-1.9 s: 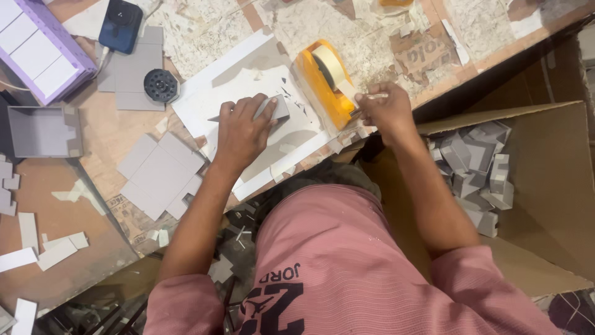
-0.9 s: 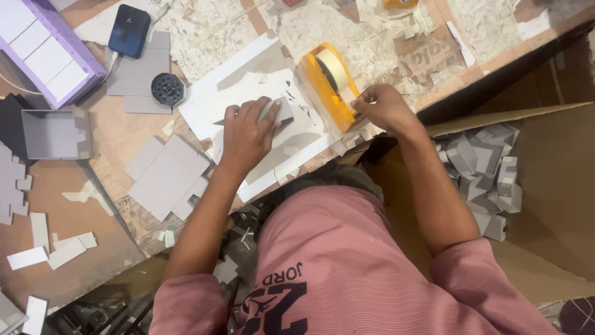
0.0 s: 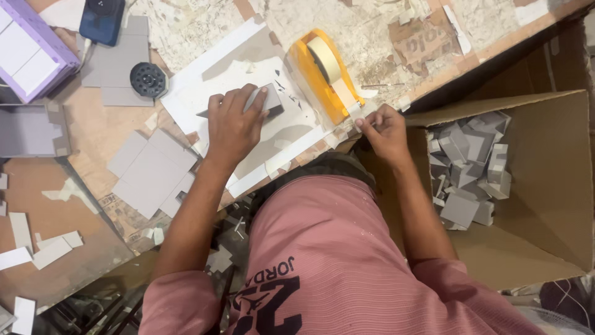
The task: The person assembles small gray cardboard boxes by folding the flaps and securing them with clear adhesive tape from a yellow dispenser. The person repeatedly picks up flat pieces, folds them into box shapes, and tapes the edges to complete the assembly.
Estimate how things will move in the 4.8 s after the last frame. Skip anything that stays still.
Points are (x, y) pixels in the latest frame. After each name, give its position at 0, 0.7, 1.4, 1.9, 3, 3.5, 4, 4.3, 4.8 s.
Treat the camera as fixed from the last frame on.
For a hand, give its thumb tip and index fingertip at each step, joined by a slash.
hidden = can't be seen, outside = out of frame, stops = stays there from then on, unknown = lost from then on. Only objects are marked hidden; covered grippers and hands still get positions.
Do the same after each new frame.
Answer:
gray cardboard box: (258, 103) (260, 105) (263, 106) (253, 110) (263, 108) (246, 115) (256, 134) stops
left hand: (264, 115)/(264, 89) (268, 116)/(267, 91) (268, 120)/(268, 95) (269, 121)/(269, 96) (271, 121)/(262, 88) (250, 101)/(211, 80) (261, 152)/(259, 117) (266, 151)/(260, 121) (264, 152)/(260, 123)
right hand: (361, 120)/(377, 123) (352, 97)/(352, 104) (393, 116)/(396, 109) (289, 100)/(279, 45) (282, 100)/(284, 71) (271, 173)/(263, 144) (282, 145)/(274, 140) (272, 136)/(272, 137) (268, 137)/(261, 133)

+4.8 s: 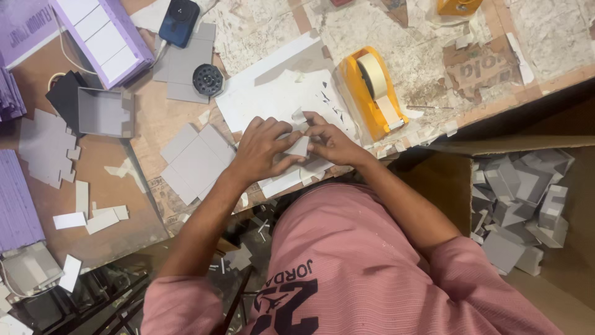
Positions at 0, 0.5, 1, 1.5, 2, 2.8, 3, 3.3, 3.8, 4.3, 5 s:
gray cardboard box: (295, 145) (296, 146) (299, 150) (299, 150) (299, 151) (297, 148) (296, 128) (296, 125) (304, 130) stops
left hand: (301, 161)/(301, 134) (304, 163)/(301, 134) (307, 165)/(302, 137) (308, 164)/(304, 138) (308, 164)/(302, 137) (308, 167)/(304, 138) (308, 166)/(305, 160) (312, 160)/(305, 150) (304, 140)/(313, 119) (310, 142)/(311, 123) (310, 142)/(311, 124)
right hand: (307, 147)/(300, 142) (307, 149)/(305, 140) (323, 150)/(332, 114) (315, 150)/(322, 130) (304, 148)/(318, 138) (315, 140)/(309, 136) (328, 126)/(333, 111) (325, 140)/(325, 109) (326, 141)/(319, 117) (393, 115)/(391, 123) (418, 139)/(412, 121)

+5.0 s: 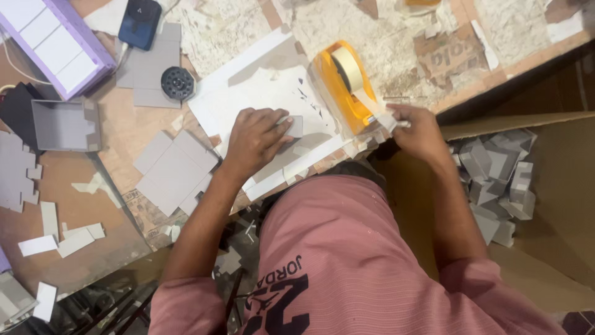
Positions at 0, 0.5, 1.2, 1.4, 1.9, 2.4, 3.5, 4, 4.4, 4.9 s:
gray cardboard box: (284, 128) (284, 128) (285, 127) (285, 127) (280, 128) (293, 129) (295, 124) (299, 122) (287, 136) (294, 135)
strip of adhesive tape: (387, 119) (395, 109) (408, 95) (408, 112) (375, 95) (333, 73) (326, 80) (315, 91) (327, 103) (325, 117)
left hand: (291, 139)/(291, 121) (292, 138)/(291, 117) (291, 139)/(291, 119) (291, 139)/(290, 119) (294, 139)/(289, 118) (295, 140)/(294, 122) (298, 136)/(292, 110) (299, 136)/(293, 105) (293, 125)/(268, 90) (302, 145)/(306, 118)
right hand: (396, 128)/(388, 111) (397, 130)/(406, 131) (380, 117)/(400, 90) (380, 131)/(398, 107) (383, 123)/(411, 85) (318, 110)/(333, 56) (310, 118)/(328, 66) (309, 121)/(308, 83) (314, 127)/(328, 92) (308, 147)/(313, 105)

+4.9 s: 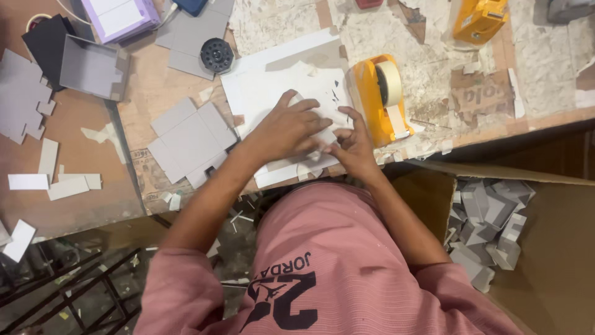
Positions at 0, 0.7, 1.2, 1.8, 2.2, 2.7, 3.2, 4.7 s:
gray cardboard box: (314, 133) (316, 133) (315, 133) (312, 134) (314, 136) (315, 135) (317, 134) (319, 119)
strip of adhesive tape: (349, 123) (342, 144) (335, 146) (339, 132) (341, 138) (340, 134) hidden hidden
left hand: (322, 144)/(333, 119) (318, 154)/(328, 123) (319, 154)/(327, 121) (317, 154)/(327, 123) (313, 158)/(327, 123) (317, 155)/(327, 124) (321, 155)/(326, 124) (317, 164)/(323, 145)
right hand: (323, 149)/(338, 109) (347, 161)/(344, 136) (337, 148)/(334, 148) (333, 145)/(338, 126) (328, 147)/(331, 132) (329, 143)/(339, 118) (343, 143)/(357, 116) (337, 157)/(334, 142)

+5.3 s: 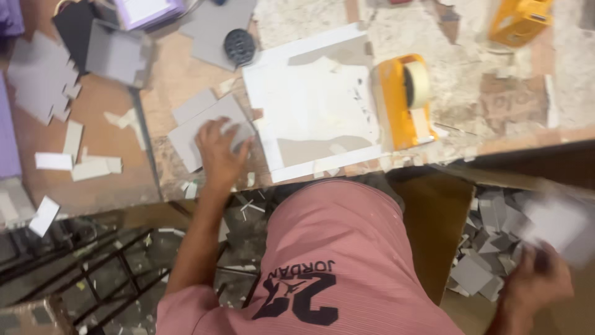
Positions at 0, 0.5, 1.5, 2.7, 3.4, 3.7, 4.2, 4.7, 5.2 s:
gray cardboard box: (556, 223) (537, 267) stops
gray cardboard box blank: (208, 130) (201, 134) (298, 103) (314, 114) (317, 115) (319, 113) stops
left hand: (254, 141)/(240, 126) (249, 146)/(214, 86) (273, 106)/(270, 95) (310, 131)/(318, 109) (313, 127)/(318, 107) stops
right hand: (524, 254)/(539, 246) (446, 180)/(465, 165) (321, 111)/(324, 87) (305, 122)/(310, 100) (404, 117)/(415, 108) (405, 112)/(402, 119) (434, 134)/(441, 132) (407, 109)/(436, 89) (428, 136)/(453, 121)

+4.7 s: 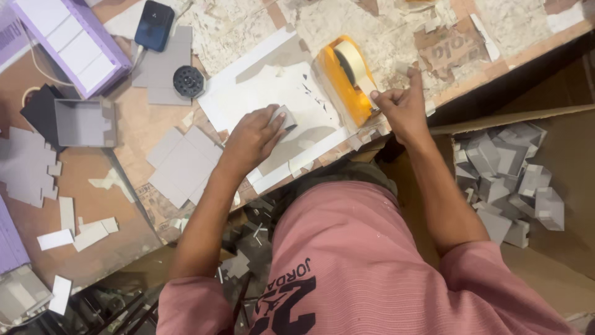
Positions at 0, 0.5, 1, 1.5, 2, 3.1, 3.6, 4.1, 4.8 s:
gray cardboard box blank: (280, 120) (282, 116) (281, 121) (278, 122) (277, 123) (284, 118) (279, 120) (268, 138) (269, 136)
left hand: (282, 133)/(283, 115) (285, 132)/(284, 114) (286, 134)/(284, 115) (284, 136)/(275, 100) (284, 136)/(276, 101) (285, 133)/(271, 95) (285, 130)/(268, 93) (278, 113)/(223, 82) (277, 151)/(276, 119)
right hand: (375, 94)/(399, 67) (406, 113)/(423, 92) (343, 116)/(347, 124) (295, 114)/(288, 70) (290, 118)/(277, 73) (291, 106)/(292, 93) (284, 107)/(290, 93) (293, 180)/(302, 110) (286, 139)/(282, 109)

